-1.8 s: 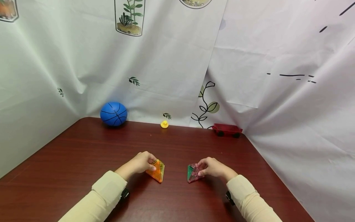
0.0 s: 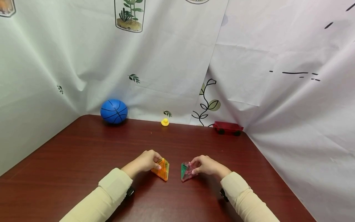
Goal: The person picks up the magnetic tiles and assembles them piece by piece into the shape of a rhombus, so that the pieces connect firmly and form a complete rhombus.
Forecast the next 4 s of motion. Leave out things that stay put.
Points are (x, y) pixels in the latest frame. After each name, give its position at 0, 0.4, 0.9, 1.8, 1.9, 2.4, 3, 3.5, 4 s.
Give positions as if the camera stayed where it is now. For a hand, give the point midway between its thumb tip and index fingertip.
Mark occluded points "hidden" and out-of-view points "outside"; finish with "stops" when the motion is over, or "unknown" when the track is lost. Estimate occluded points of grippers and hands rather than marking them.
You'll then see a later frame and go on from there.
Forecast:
orange and yellow magnetic tile pyramid: (162, 170) (164, 170) (165, 170) (168, 171) stops
left hand: (159, 167) (160, 167) (161, 168) (165, 169) stops
right hand: (188, 172) (187, 172) (186, 172) (183, 172) (183, 172) (183, 173) (182, 172) (179, 171) (177, 170)

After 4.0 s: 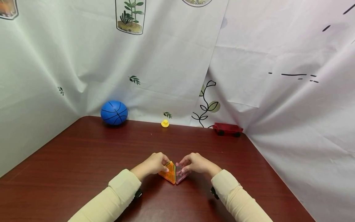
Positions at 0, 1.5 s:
right hand: (177, 171) (184, 168)

